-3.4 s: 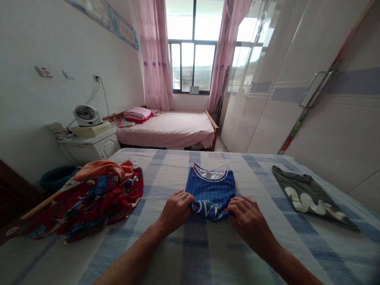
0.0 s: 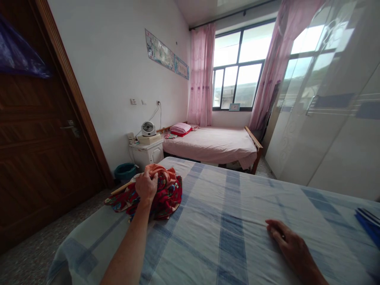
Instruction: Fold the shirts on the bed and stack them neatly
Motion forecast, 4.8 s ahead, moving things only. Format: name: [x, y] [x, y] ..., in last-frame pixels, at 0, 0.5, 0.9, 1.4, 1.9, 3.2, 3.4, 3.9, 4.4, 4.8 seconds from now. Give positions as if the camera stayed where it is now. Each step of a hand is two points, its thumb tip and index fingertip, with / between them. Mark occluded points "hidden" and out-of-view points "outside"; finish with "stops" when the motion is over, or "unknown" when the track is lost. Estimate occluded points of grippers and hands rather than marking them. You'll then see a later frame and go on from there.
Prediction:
orange Snoopy shirt: [157, 172] [159, 173] [201, 166] [239, 221] [246, 245] [251, 176] [245, 222] [241, 223] [246, 239] [249, 253]
left hand: [155, 174]/[151, 173] [157, 174]/[158, 174] [210, 161]/[208, 159] [222, 200]/[220, 204] [247, 262]/[259, 255] [197, 162]/[197, 160] [189, 224]/[191, 223] [196, 218]/[200, 216] [210, 204]/[207, 202] [231, 199]/[227, 199]
right hand: [270, 227]/[266, 224] [270, 227]/[265, 224] [270, 228]/[265, 224] [272, 228]/[263, 218] [275, 224]/[270, 215] outside outside/[377, 268] [348, 252]/[333, 242] unknown

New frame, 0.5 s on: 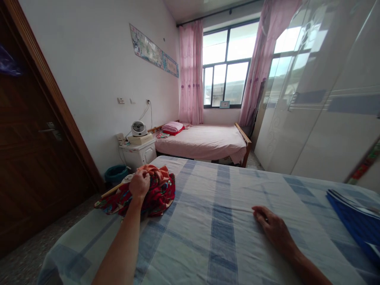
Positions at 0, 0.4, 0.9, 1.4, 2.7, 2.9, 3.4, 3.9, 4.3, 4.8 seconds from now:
orange Snoopy shirt: [152, 172] [192, 162] [230, 211] [236, 231] [238, 168] [235, 212] [232, 212] [236, 226] [239, 239] [211, 208]
left hand: [149, 173]/[150, 173] [198, 156]/[197, 154] [212, 192]/[211, 197] [235, 245]/[246, 237] [187, 158]/[188, 157] [182, 217]/[184, 217] [189, 211]/[193, 209] [202, 197]/[200, 196] [221, 191]/[218, 192] [203, 175]/[204, 170]
right hand: [256, 213]/[253, 211] [257, 213]/[253, 211] [258, 214]/[251, 206] [260, 209]/[256, 202] [348, 190]/[343, 186] [353, 244]/[342, 238] [319, 227]/[308, 220] unknown

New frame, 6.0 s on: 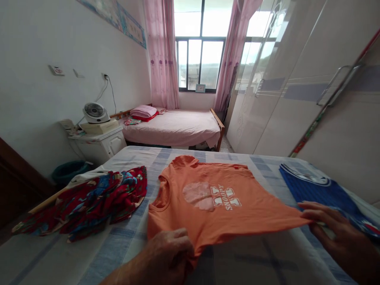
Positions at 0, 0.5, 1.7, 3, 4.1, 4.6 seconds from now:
orange Snoopy shirt: [211, 200] [214, 211] [211, 179] [217, 192] [217, 191] [215, 195]
left hand: [177, 264]/[192, 272] [196, 193]/[196, 180] unknown
right hand: [307, 227]/[300, 221] [211, 193]/[207, 179] [266, 149]/[265, 141] [279, 198]/[273, 190] [244, 215]/[239, 198] [254, 175]/[249, 171]

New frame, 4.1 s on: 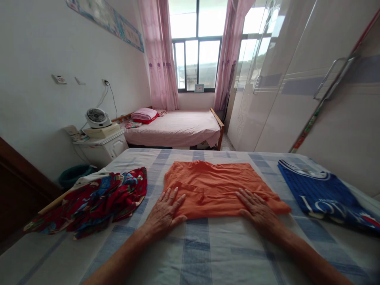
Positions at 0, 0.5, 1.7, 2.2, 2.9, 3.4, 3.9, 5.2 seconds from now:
orange Snoopy shirt: [215, 188] [213, 192] [219, 198] [216, 190] [217, 199] stops
left hand: [185, 217]/[186, 196] [173, 169]/[172, 166] [182, 189]/[177, 194] [177, 167]/[177, 169] [174, 177]/[174, 175] [174, 178]/[173, 182] [185, 195]/[187, 182] [176, 196]/[173, 199]
right hand: [241, 210]/[236, 194] [251, 172]/[247, 168] [267, 184]/[262, 183] [265, 170]/[262, 170] [267, 179]/[263, 177] [260, 175]/[260, 177] [241, 186]/[237, 175] [261, 184]/[260, 174]

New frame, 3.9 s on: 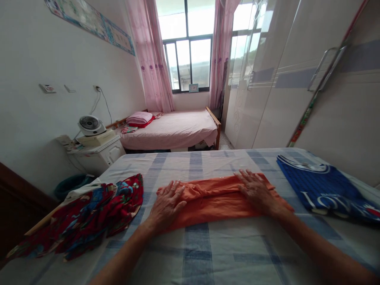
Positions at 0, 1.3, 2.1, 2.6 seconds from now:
orange Snoopy shirt: [214, 200] [215, 201] [260, 194] [252, 193]
left hand: [183, 201]/[184, 187] [174, 204]/[171, 207] [248, 173]/[247, 172] [242, 213]/[245, 198]
right hand: [241, 187]/[236, 176] [261, 184]/[260, 173] [273, 175]/[258, 178] [275, 183]/[272, 171]

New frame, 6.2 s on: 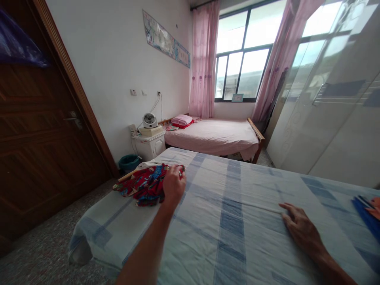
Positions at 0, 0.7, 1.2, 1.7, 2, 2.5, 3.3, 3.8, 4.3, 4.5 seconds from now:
red floral shirt: [148, 184] [180, 166] [265, 229] [273, 234] [270, 229] [255, 223] [237, 214] [238, 215] [232, 211] [234, 212]
left hand: [183, 174]/[183, 169] [177, 141]/[174, 142] [218, 184]/[218, 184] [239, 228]/[243, 211] [262, 229]/[262, 224] unknown

